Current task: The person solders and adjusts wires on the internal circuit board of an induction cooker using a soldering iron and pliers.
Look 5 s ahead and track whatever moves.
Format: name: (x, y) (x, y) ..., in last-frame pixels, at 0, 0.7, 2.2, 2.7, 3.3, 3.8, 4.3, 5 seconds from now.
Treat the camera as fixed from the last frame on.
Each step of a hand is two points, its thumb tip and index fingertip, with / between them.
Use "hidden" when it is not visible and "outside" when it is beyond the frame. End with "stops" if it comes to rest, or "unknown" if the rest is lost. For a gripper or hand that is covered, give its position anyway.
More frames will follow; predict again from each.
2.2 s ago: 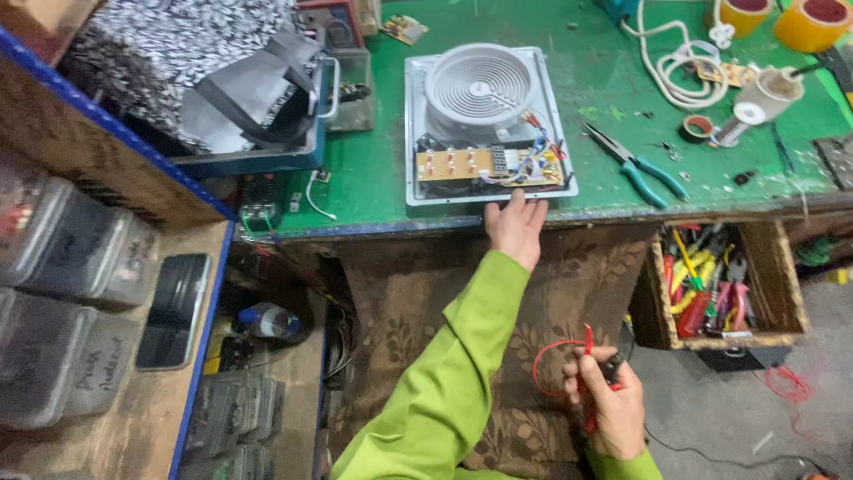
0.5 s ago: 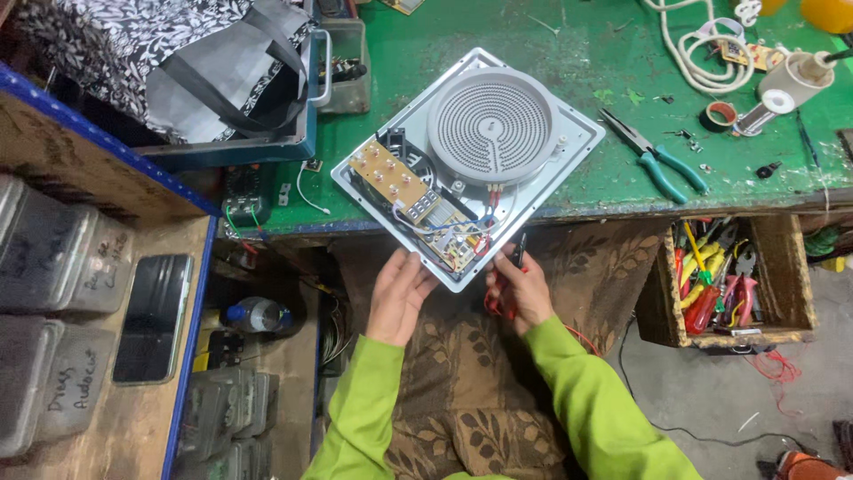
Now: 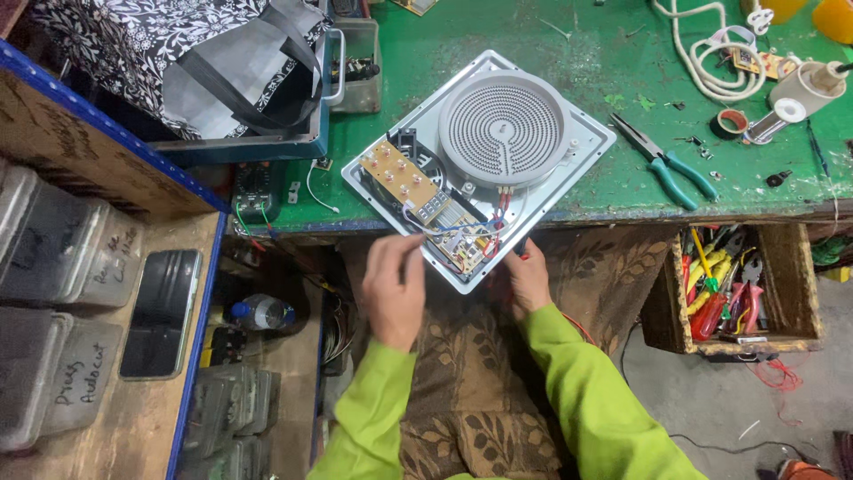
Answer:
red-handled wire cutters: (517, 260) (512, 268) (538, 256) (526, 251) (546, 275) (494, 297) (537, 305) (580, 289)
long loop of red wire: (576, 324) (577, 329) (593, 323) (585, 323) (587, 317) (613, 264) stops
pair of short red cooker leads: (492, 245) (492, 245) (492, 245) (489, 226) (479, 192) (448, 191) (454, 197) (500, 154)
left hand: (414, 250)/(420, 237) (497, 216)/(490, 211) (488, 225)/(486, 187) (470, 220)/(479, 212) (452, 172)/(454, 180) (416, 188)/(436, 190) (442, 202)/(468, 189) (500, 155)/(514, 148)
right hand: (490, 239)/(495, 242) (489, 238)/(493, 238) (512, 249)/(515, 243) (500, 248)/(504, 248) (517, 255)/(526, 243) (469, 281)/(506, 249) (511, 289)/(535, 247) (558, 278)/(556, 258)

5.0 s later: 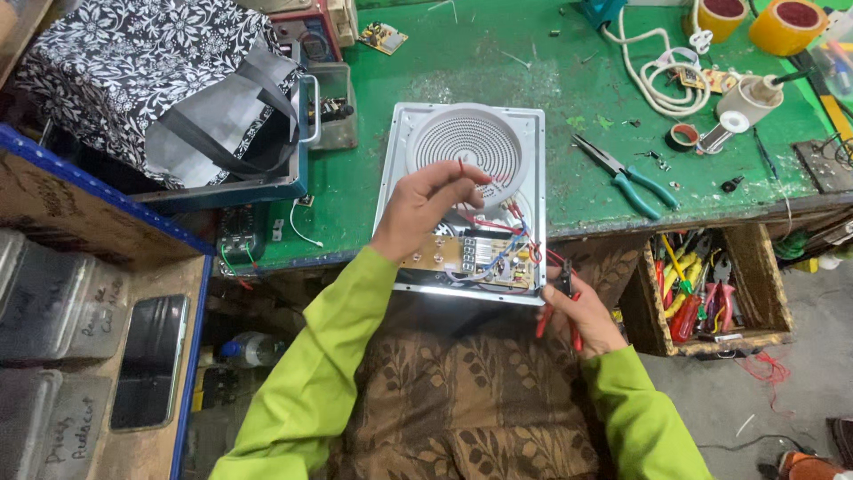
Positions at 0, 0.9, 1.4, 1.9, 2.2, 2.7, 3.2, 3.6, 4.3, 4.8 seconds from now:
red-handled wire cutters: (562, 300) (547, 375) (574, 341) (551, 310) (543, 313) (541, 320) (586, 313) (559, 290) (553, 289) (550, 290)
pair of short red cooker leads: (473, 180) (456, 138) (516, 153) (490, 146) (538, 211) (495, 187) (514, 230) (513, 244) (525, 260) (522, 260)
left hand: (473, 181)/(485, 174) (462, 147)/(471, 147) (515, 161)/(527, 165) (484, 148)/(506, 151) (537, 204)/(538, 212) (494, 193)/(500, 202) (511, 236)/(526, 237) (512, 248)/(523, 245) (522, 264)/(533, 257) (520, 263)/(532, 259)
right hand: (540, 291)/(538, 272) (532, 377)/(543, 356) (556, 332)/(550, 320) (529, 300)/(527, 290) (521, 303)/(520, 294) (524, 310)/(519, 295) (562, 306)/(562, 280) (540, 283)/(536, 252) (538, 283)/(531, 245) (533, 282)/(529, 249)

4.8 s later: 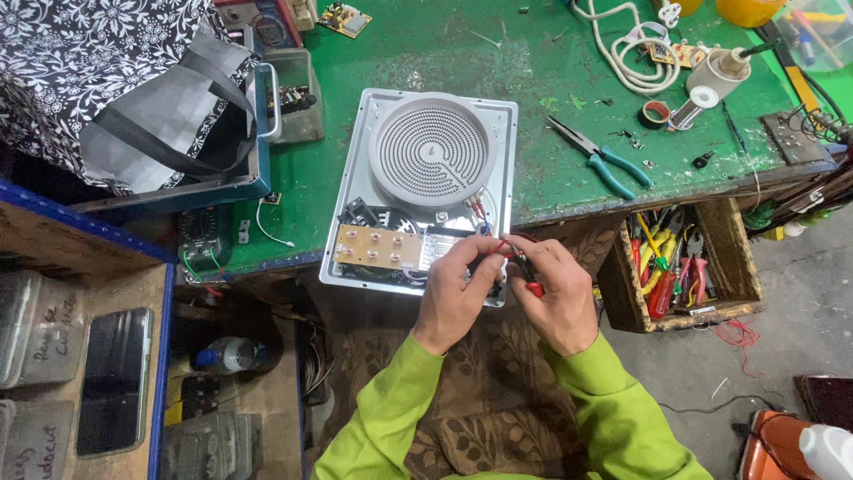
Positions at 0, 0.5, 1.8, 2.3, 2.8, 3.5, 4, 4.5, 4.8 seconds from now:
red-handled wire cutters: (529, 277) (508, 311) (517, 295) (566, 271) (550, 287) (535, 283) (533, 286) (525, 289) (532, 293)
pair of short red cooker leads: (500, 248) (485, 298) (485, 292) (487, 279) (492, 261) (512, 263) (501, 253) (488, 249) (487, 250)
left hand: (497, 253)/(509, 248) (488, 295)/(492, 294) (494, 281)/(502, 279) (498, 275)/(505, 271) (485, 247)/(500, 243) (511, 267)/(516, 263) (515, 272)/(514, 268) (509, 268)/(512, 269) (508, 266)/(517, 273)
right hand: (512, 270)/(506, 237) (502, 311)/(493, 275) (494, 310)/(491, 288) (557, 272)/(548, 237) (523, 300)/(522, 265) (527, 288)/(508, 243) (526, 298)/(500, 248) (524, 298)/(500, 256) (519, 306)/(506, 272)

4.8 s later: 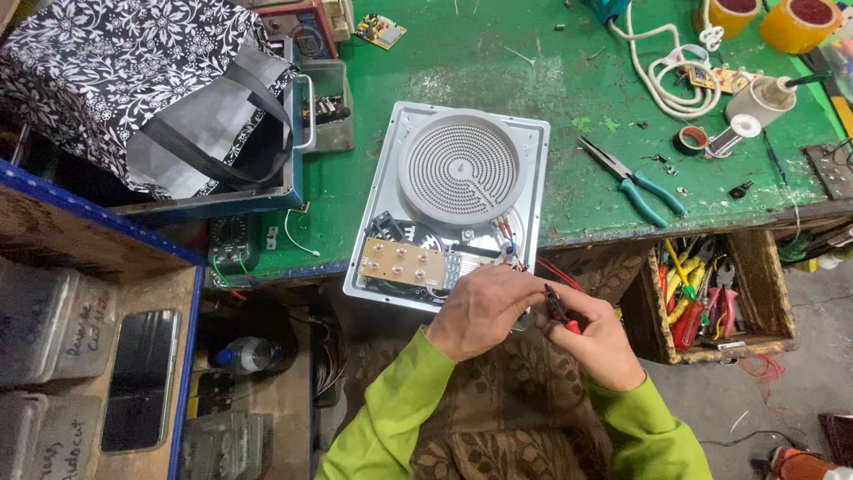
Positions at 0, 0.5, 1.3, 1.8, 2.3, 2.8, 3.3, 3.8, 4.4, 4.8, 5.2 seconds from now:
red-handled wire cutters: (564, 316) (587, 348) (507, 348) (507, 357) (517, 366) stops
pair of short red cooker leads: (520, 269) (522, 261) (529, 278) (527, 290) (522, 285) (521, 291) (514, 282) (497, 284) (482, 282) (494, 282) (502, 288)
left hand: (542, 288)/(549, 294) (511, 269)/(522, 273) (518, 281)/(520, 279) (496, 289)/(524, 293) (495, 277)/(519, 290) (491, 288)/(513, 295) (490, 285)/(516, 281) (495, 290)/(511, 287) (481, 285)/(488, 279) (488, 285)/(498, 278) (497, 288)/(504, 284)
right hand: (545, 326)/(533, 290) (569, 364)/(551, 318) (496, 361)/(486, 336) (503, 370)/(488, 345) (495, 385)/(490, 353) (505, 384)/(501, 341) (498, 387)/(496, 345) (651, 343)/(648, 324) (696, 310)/(697, 296) (749, 170)/(767, 143) (743, 163)/(757, 160)

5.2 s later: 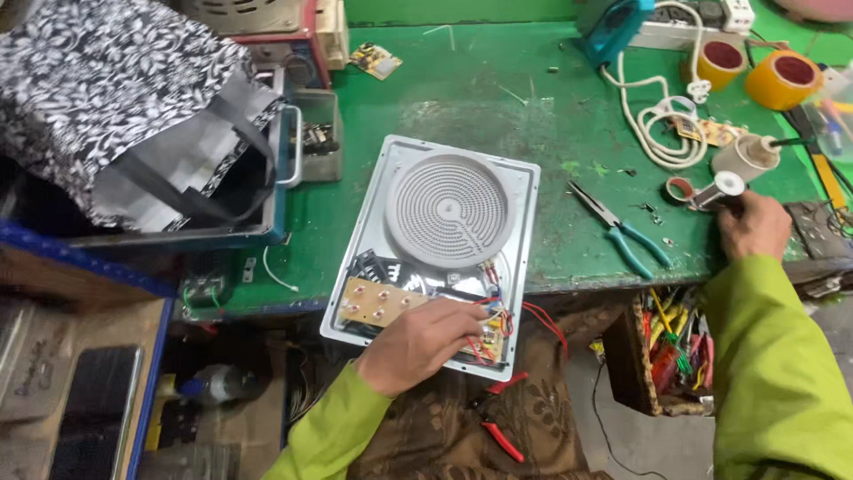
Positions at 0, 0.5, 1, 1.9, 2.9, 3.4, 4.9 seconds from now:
pair of short red cooker leads: (476, 337) (479, 331) (476, 329) (473, 333) (465, 319) (460, 323) (457, 324)
thin dark-green-handled tool: (788, 143) (788, 143) (788, 143) (791, 137) (638, 254) (542, 328) (539, 325)
left hand: (471, 338)/(478, 333) (475, 332)/(478, 327) (462, 323)/(473, 324) (467, 326)/(476, 326) (470, 323)/(469, 320) stops
right hand: (722, 211)/(734, 208) (716, 229)/(704, 212) (712, 231)/(712, 216) (783, 139)/(790, 113) (812, 212)/(804, 197) (564, 325)/(572, 293) (563, 319)/(567, 290)

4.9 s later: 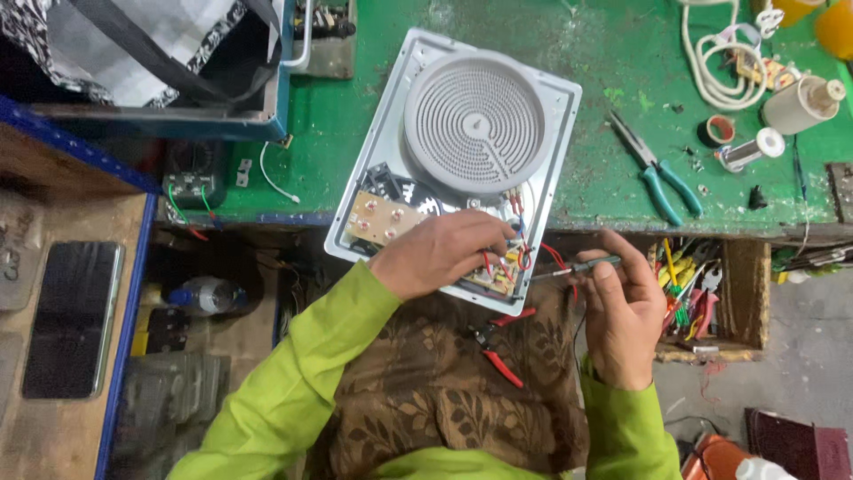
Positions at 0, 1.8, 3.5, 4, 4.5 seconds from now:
pair of short red cooker leads: (493, 259) (503, 223) stops
thin dark-green-handled tool: (584, 267) hidden outside stops
left hand: (501, 259)/(501, 257) (489, 238)/(493, 223) (477, 231)/(484, 229) (492, 243)/(489, 228) (487, 246)/(480, 238)
right hand: (602, 264)/(609, 235) (786, 257)/(770, 237) unknown

